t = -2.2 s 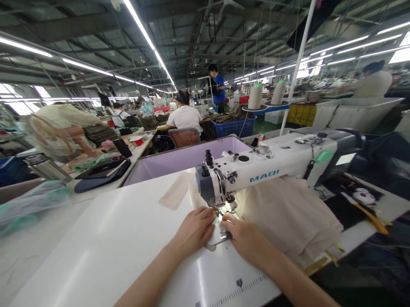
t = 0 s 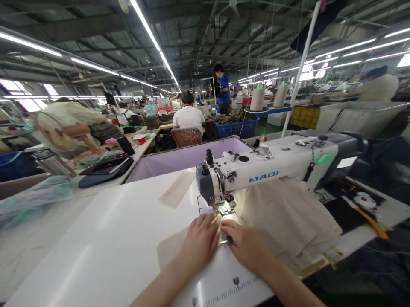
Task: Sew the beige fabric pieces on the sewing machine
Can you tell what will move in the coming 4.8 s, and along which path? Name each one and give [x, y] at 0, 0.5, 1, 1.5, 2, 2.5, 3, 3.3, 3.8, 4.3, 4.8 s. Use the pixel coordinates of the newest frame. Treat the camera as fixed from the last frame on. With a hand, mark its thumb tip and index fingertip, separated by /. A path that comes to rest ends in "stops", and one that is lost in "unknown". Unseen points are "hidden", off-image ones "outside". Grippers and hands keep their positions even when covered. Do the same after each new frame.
beige fabric piece: [183, 241] [185, 239] [185, 223] [184, 216] [183, 217] [202, 238] [202, 241] [191, 240] [188, 234] [188, 231] [188, 230]
thread snips: [228, 240] [229, 245] [227, 234] [226, 241] [225, 241] [243, 230] [234, 251] [234, 249] [228, 241] stops
left hand: [218, 232]/[223, 220] [219, 244]/[227, 233] [217, 235]/[222, 227] [213, 223]/[218, 215] [206, 219]/[217, 214] [185, 228]/[183, 231] [187, 236]/[192, 231] [222, 248]/[230, 226] [217, 239]/[224, 222] [217, 236]/[224, 220] [218, 236]/[224, 220]
right hand: [231, 240]/[219, 234] [236, 248]/[219, 236] [230, 235]/[217, 227] [232, 240]/[218, 231] [232, 241]/[218, 231] [238, 229]/[228, 224] [245, 252]/[228, 245] [244, 252]/[225, 245] [235, 240]/[220, 237] [235, 239]/[221, 238] [234, 238]/[220, 234]

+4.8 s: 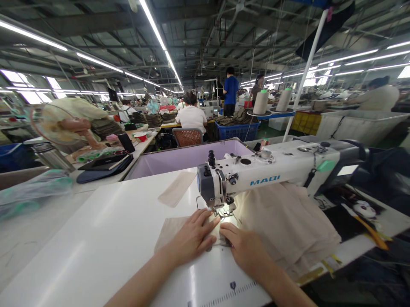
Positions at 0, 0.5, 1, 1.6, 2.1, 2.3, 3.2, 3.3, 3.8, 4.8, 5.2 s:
beige fabric piece: [186, 230] [181, 232] [186, 235] [185, 228] [184, 215] [183, 211] [181, 225] [213, 271] [219, 274] [213, 251] [210, 286]
thread snips: [225, 242] [197, 259] [230, 256] [228, 248] [222, 228] [222, 228] [224, 231] [226, 237] [226, 249] [225, 237] [239, 232]
left hand: [216, 238]/[222, 222] [194, 239]/[197, 217] [205, 246]/[217, 229] [214, 255]/[225, 238] [212, 231]/[221, 220] [210, 226]/[218, 217] [213, 232]/[216, 222] [218, 244]/[218, 236] [215, 251]/[221, 240] [214, 238]/[213, 216] [217, 276]/[217, 240]
right hand: [232, 241]/[218, 236] [203, 249]/[191, 240] [235, 251]/[221, 242] [230, 245]/[219, 241] [225, 227]/[217, 227] [226, 227]/[217, 227] [228, 231]/[219, 226] [231, 234]/[218, 229] [231, 244]/[219, 239] [235, 238]/[219, 233] [240, 235]/[231, 233]

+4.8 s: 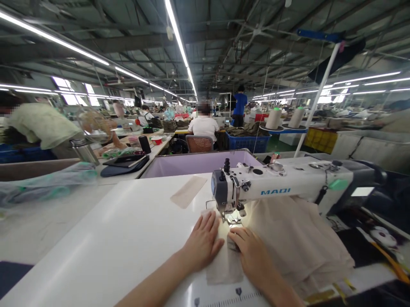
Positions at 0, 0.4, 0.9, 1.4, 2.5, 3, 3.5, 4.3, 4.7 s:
beige fabric piece: [223, 250] [221, 280] [217, 260] hidden [204, 186] stops
beige fabric piece: hidden hidden hidden [287, 235] [275, 243] [243, 296] [220, 273] [213, 255] [213, 261]
thread snips: [233, 243] [247, 239] [247, 240] [275, 239] [306, 257] [295, 274] [251, 266] [253, 244] [250, 259]
left hand: [221, 242]/[221, 221] [223, 279]/[225, 245] [216, 279]/[220, 255] unknown
right hand: [243, 246]/[226, 238] [248, 242]/[239, 239] [247, 241]/[240, 240] [276, 238]/[265, 226] [298, 255]/[294, 253] [268, 260]/[275, 269] [246, 263]/[240, 254] [239, 244]/[241, 237] [239, 256]/[236, 258]

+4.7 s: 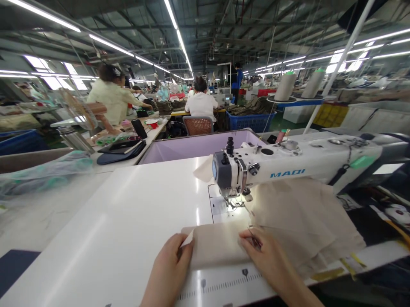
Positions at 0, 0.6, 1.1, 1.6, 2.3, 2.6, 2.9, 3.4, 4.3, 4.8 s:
beige fabric piece: [217, 243] [216, 250] [217, 250] [218, 250] [218, 246] [217, 246] [217, 246] [217, 245] [224, 240] [223, 214]
thread snips: [255, 240] [259, 248] [262, 249] [262, 249] [258, 245] [256, 245] [256, 245] [255, 244] [255, 262] [237, 243]
left hand: [191, 238]/[191, 248] [181, 241]/[180, 230] [182, 239]/[181, 230] [183, 240]/[183, 229] [187, 248]/[197, 233] [195, 250]/[196, 233] [198, 250]/[195, 233] [198, 249]/[195, 233] [200, 244]/[208, 226] [221, 211]/[220, 195]
right hand: [243, 238]/[240, 240] [244, 244]/[243, 244] [246, 245]/[245, 245] [246, 247]/[246, 246] [245, 238]/[242, 242] [244, 237]/[242, 245] [244, 237]/[243, 246] [245, 236]/[244, 246] [270, 264]/[246, 247] [240, 243]/[231, 234]

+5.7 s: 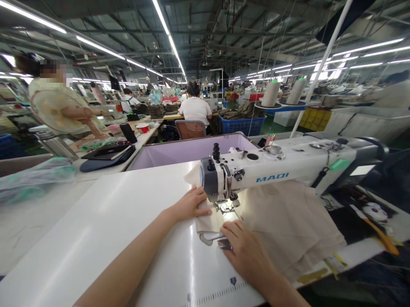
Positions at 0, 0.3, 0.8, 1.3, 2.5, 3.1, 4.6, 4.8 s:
beige fabric piece: [209, 217] [208, 215] [205, 204] [200, 194] [184, 227] [183, 211] [185, 239] [186, 230]
thread snips: [224, 244] [225, 241] [227, 243] [225, 231] [227, 240] [227, 236] [230, 259] [229, 250]
left hand: [213, 213]/[215, 199] [213, 211]/[214, 197] [217, 241]/[226, 234] [213, 221]/[220, 216] [219, 245]/[223, 230] [215, 222]/[218, 212] [219, 242]/[226, 226] [219, 232]/[224, 218]
right hand: [226, 244]/[220, 238] [228, 239]/[222, 238] [232, 241]/[220, 235] [230, 230]/[219, 227] [232, 240]/[220, 233] [230, 234]/[220, 229] [239, 260]/[220, 249] [238, 249]/[221, 241]

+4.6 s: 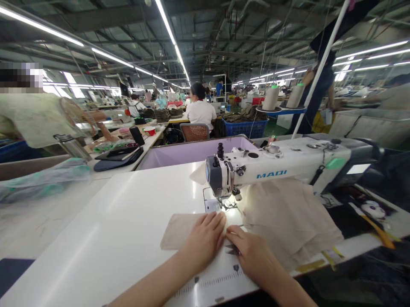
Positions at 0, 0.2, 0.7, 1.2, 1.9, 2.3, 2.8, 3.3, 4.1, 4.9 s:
beige fabric piece: [191, 230] [192, 222] [192, 218] [192, 218] [193, 208] [191, 200] [190, 199] [191, 199] [186, 213] [219, 251]
thread snips: [233, 249] [232, 241] [231, 236] [230, 234] [229, 227] [231, 228] [229, 231] [229, 230] [230, 229] [229, 235]
left hand: [223, 233]/[229, 220] [222, 225]/[227, 213] [221, 222]/[226, 210] [222, 222]/[226, 210] [222, 227]/[226, 223] [218, 214]/[224, 210] [216, 214]/[221, 207] [216, 214]/[221, 205] [217, 219]/[221, 211] [218, 234]/[226, 224]
right hand: [241, 250]/[223, 240] [240, 240]/[224, 233] [239, 237]/[224, 232] [237, 235]/[224, 231] [234, 225]/[220, 221] [236, 228]/[222, 223] [237, 233]/[221, 220] [235, 231]/[222, 221] [236, 232]/[222, 221] [236, 235]/[225, 230]

